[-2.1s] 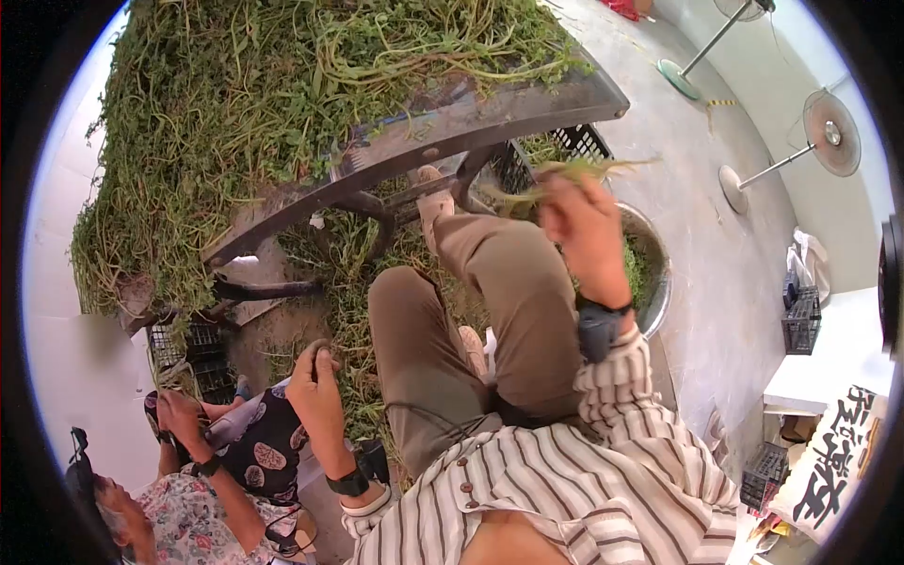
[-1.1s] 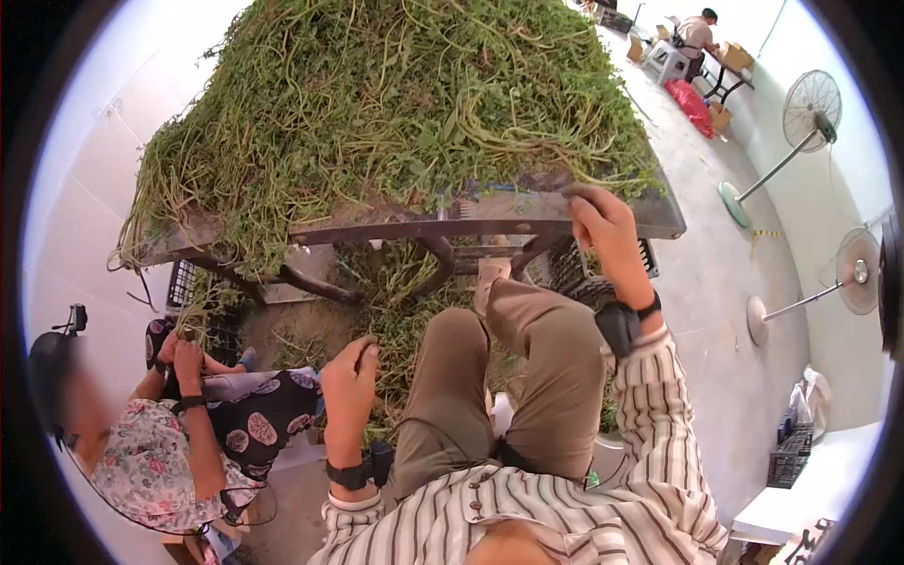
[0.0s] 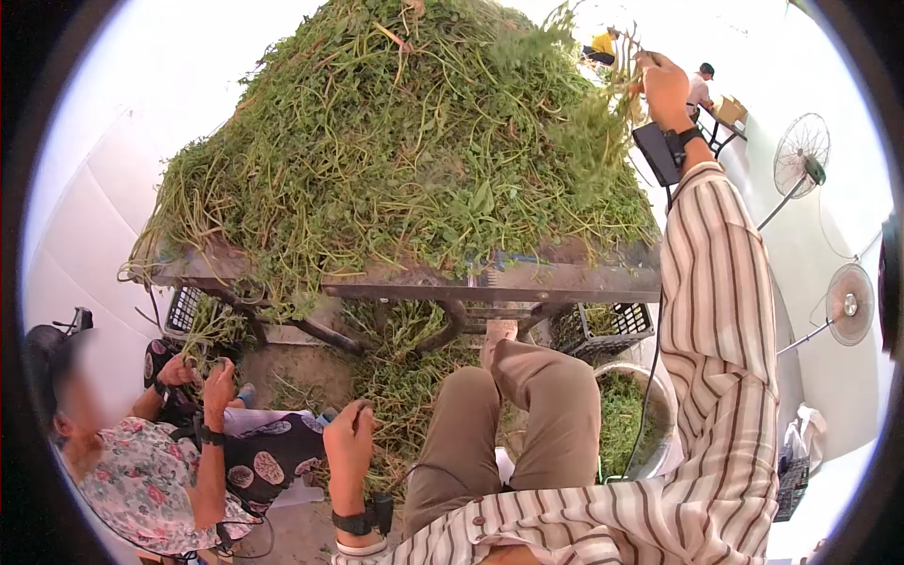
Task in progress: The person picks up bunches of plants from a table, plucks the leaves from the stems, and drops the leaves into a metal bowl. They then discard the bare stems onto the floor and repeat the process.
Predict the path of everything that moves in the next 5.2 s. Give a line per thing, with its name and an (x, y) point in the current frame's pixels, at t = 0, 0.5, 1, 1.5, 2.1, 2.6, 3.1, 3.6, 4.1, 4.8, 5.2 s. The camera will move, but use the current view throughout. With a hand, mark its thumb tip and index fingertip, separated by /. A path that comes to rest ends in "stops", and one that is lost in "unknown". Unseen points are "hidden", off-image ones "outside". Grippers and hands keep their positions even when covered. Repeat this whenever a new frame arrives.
bunch of leafy green stems: (605, 113) (447, 134) (408, 184) (415, 182) (409, 176) (380, 146) (361, 145) (399, 229) (396, 243) (388, 239) (376, 227)
left hand: (365, 412)/(365, 405) (383, 404)/(383, 394) (387, 308)/(381, 286) (426, 212)/(419, 218) (390, 192)/(403, 202) (343, 159)/(351, 163) (336, 176)/(347, 191) (395, 270)/(405, 290) (396, 286)/(400, 302) (388, 276)/(386, 284) (367, 261)/(367, 267)
right hand: (635, 55)/(635, 56) (461, 162)/(461, 152) (445, 244)/(441, 219) (452, 259)/(452, 233) (449, 241)/(446, 231) (462, 243)/(461, 238) (449, 258)/(450, 229) (418, 274)/(409, 241) (413, 283)/(410, 277) (401, 297)/(412, 301) (410, 308)/(421, 318)

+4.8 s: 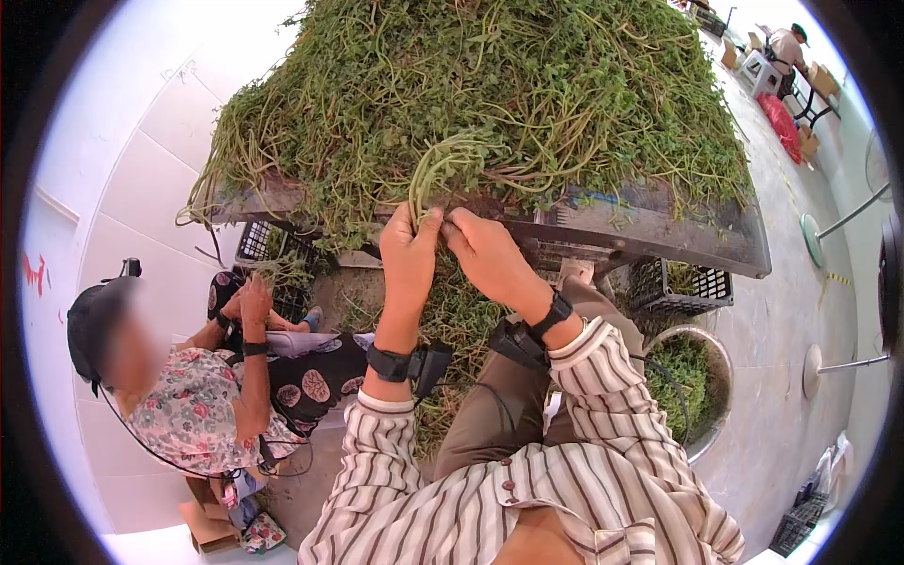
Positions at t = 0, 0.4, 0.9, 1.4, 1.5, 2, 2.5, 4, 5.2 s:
bunch of leafy green stems: (438, 167) (424, 154) (440, 165) (445, 166) (439, 165) (413, 161) (453, 173) (438, 186) (450, 203)
left hand: (437, 208)/(436, 216) (416, 190)/(417, 197) (448, 210)/(453, 212) (462, 219)/(460, 221) (449, 216)/(448, 222) (409, 204)/(409, 208) (452, 227)/(449, 213) (430, 250)/(438, 262) (436, 264)/(443, 257)
right hand: (450, 231)/(463, 236) (457, 246)/(470, 256) (496, 214)/(493, 233) (476, 228)/(484, 255) (471, 233)/(482, 259) (500, 216)/(488, 228) (481, 212)/(487, 209) (511, 171)/(500, 181) (445, 241)/(442, 249)

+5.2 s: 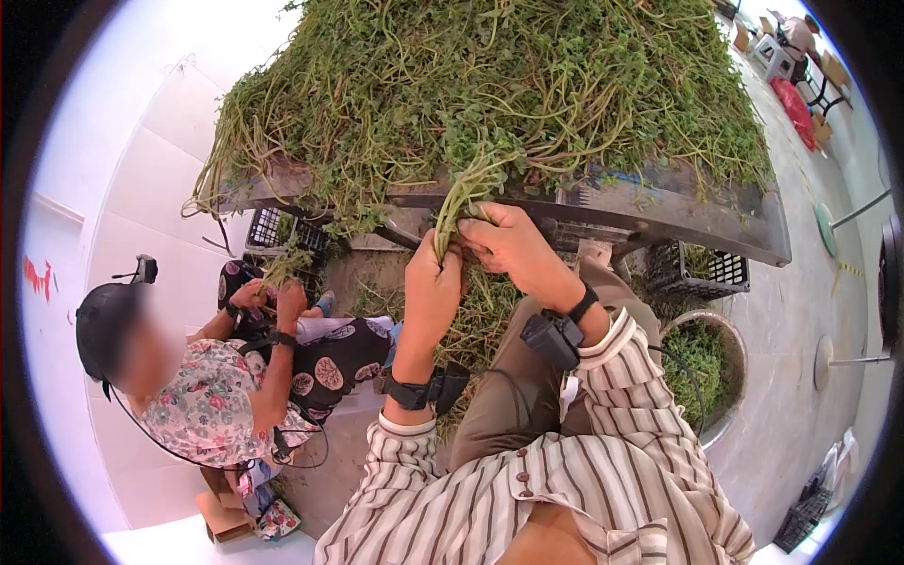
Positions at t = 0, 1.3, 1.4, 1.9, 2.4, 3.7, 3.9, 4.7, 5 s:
bunch of leafy green stems: (466, 184) (455, 181) (460, 181) (469, 186) (472, 180) (469, 187) (469, 190) (467, 204) (456, 199)
left hand: (452, 247)/(459, 240) (461, 233)/(465, 229) (466, 240)/(468, 231) (465, 240)/(469, 235) (465, 243)/(464, 232) (467, 249)/(478, 246) (471, 248)/(481, 247) (473, 265)/(482, 268) (466, 257)/(471, 246)
right hand: (462, 224)/(459, 232) (478, 225)/(481, 212) (476, 225)/(480, 213) (497, 202)/(493, 208) (468, 228)/(475, 211) (475, 222)/(475, 227) (474, 225)/(477, 232) (481, 202)/(480, 217) (470, 216)/(475, 224)

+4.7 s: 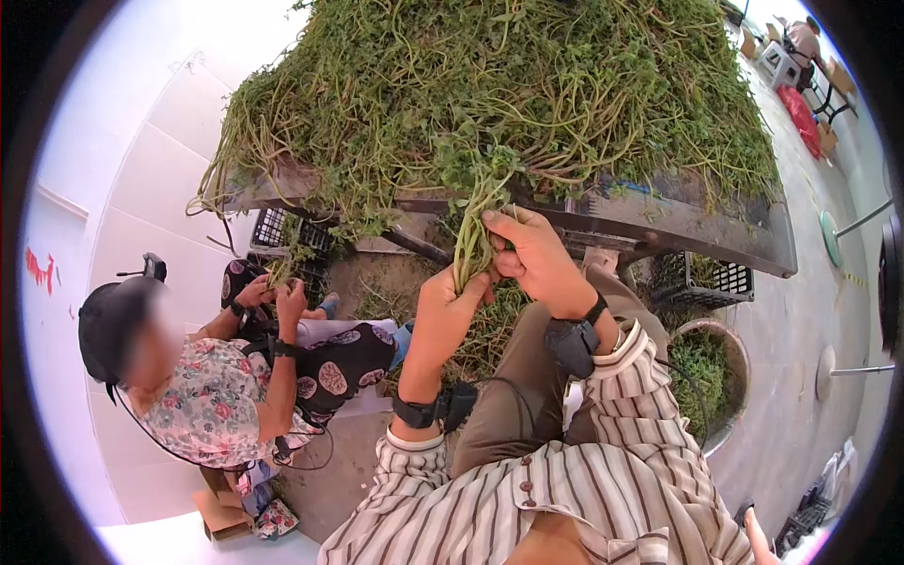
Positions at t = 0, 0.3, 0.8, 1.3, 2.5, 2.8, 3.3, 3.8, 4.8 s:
bunch of leafy green stems: (477, 212) (466, 207) (469, 200) (464, 194) (435, 226) (418, 239) (436, 238) (444, 228) (394, 272)
handful of plucked green leaves: hidden hidden hidden hidden (592, 156) (518, 224) hidden hidden (506, 197)
left hand: (482, 274)/(491, 277) (476, 266)/(480, 254) (458, 239)/(470, 249) (452, 243)/(462, 251) (422, 286)/(430, 293) (408, 290)/(418, 299) (447, 291)/(440, 302) (446, 284)/(441, 283) (385, 316)/(400, 325)
right hand: (492, 211)/(490, 226) (480, 225)/(485, 233) (483, 232)/(486, 242) (480, 236)/(481, 235) (583, 162)/(584, 171) (518, 213)/(509, 217) (452, 275)/(464, 280) (451, 276)/(450, 261) (505, 229)/(509, 233)

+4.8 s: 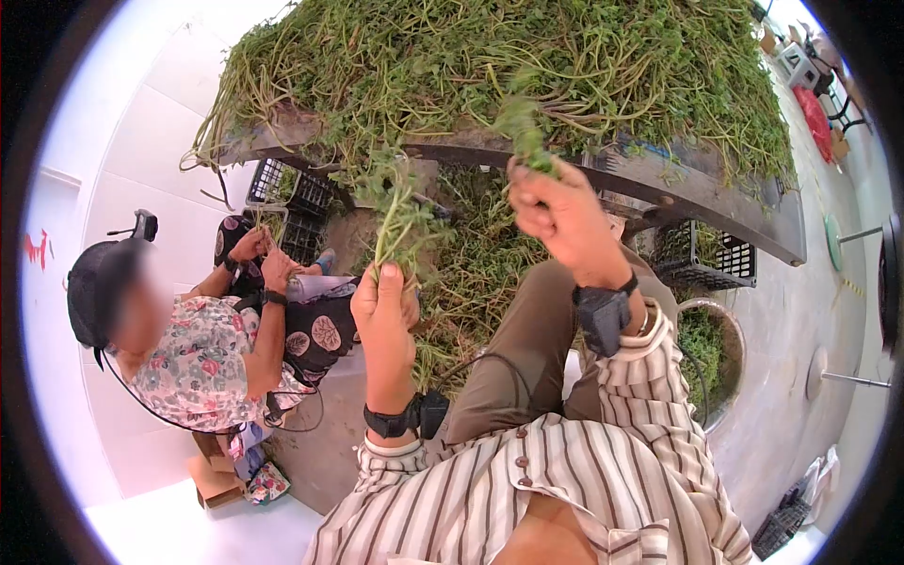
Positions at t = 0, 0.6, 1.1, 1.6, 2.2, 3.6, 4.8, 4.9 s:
bunch of leafy green stems: (398, 215) (430, 190) (464, 191) (470, 190) (464, 208) (441, 252) (452, 256) (452, 249)
handful of plucked green leaves: (525, 138) (483, 221) (498, 208) (507, 198) (547, 144) (718, 371) hidden hidden
left hand: (386, 262)/(402, 272) (418, 246)/(437, 250) (451, 255)/(465, 247) (475, 259)/(482, 256) (436, 289)/(443, 302) (430, 312)/(439, 317) (446, 310)/(456, 301) (448, 303)/(456, 296)
right hand: (522, 172)/(527, 177) (465, 244)/(470, 243) (482, 221)/(488, 230) (489, 210)/(496, 222) (557, 159)/(571, 174) (742, 374)/(752, 369) (465, 304)/(448, 297) (461, 293)/(450, 288)

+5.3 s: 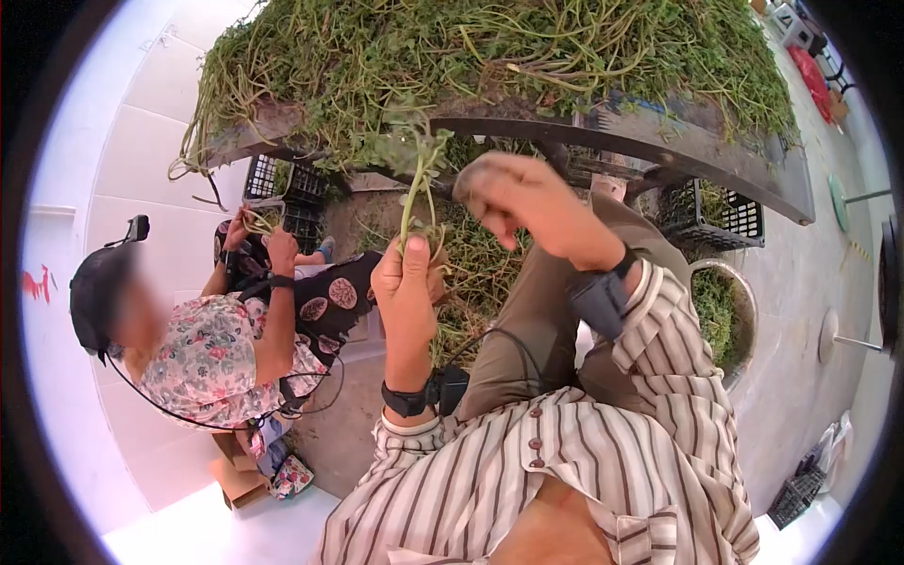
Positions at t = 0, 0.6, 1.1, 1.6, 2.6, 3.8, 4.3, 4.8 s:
bunch of leafy green stems: (420, 181) (450, 180) (436, 185) (427, 178) (442, 181) (441, 174) (466, 172) (434, 203)
left hand: (415, 237)/(432, 244) (448, 240)/(454, 226) (434, 248)/(442, 224) (439, 239)/(437, 206) (440, 233)/(445, 206) (398, 224)/(421, 223) (419, 226)/(441, 236) (371, 264)/(395, 267)
right hand: (497, 153)/(490, 171) (460, 233)/(449, 223) (476, 187)/(472, 184) (472, 190)/(478, 187) (506, 147)/(494, 163) (475, 182)/(476, 169) (481, 191)/(478, 182) (493, 153)/(485, 153)

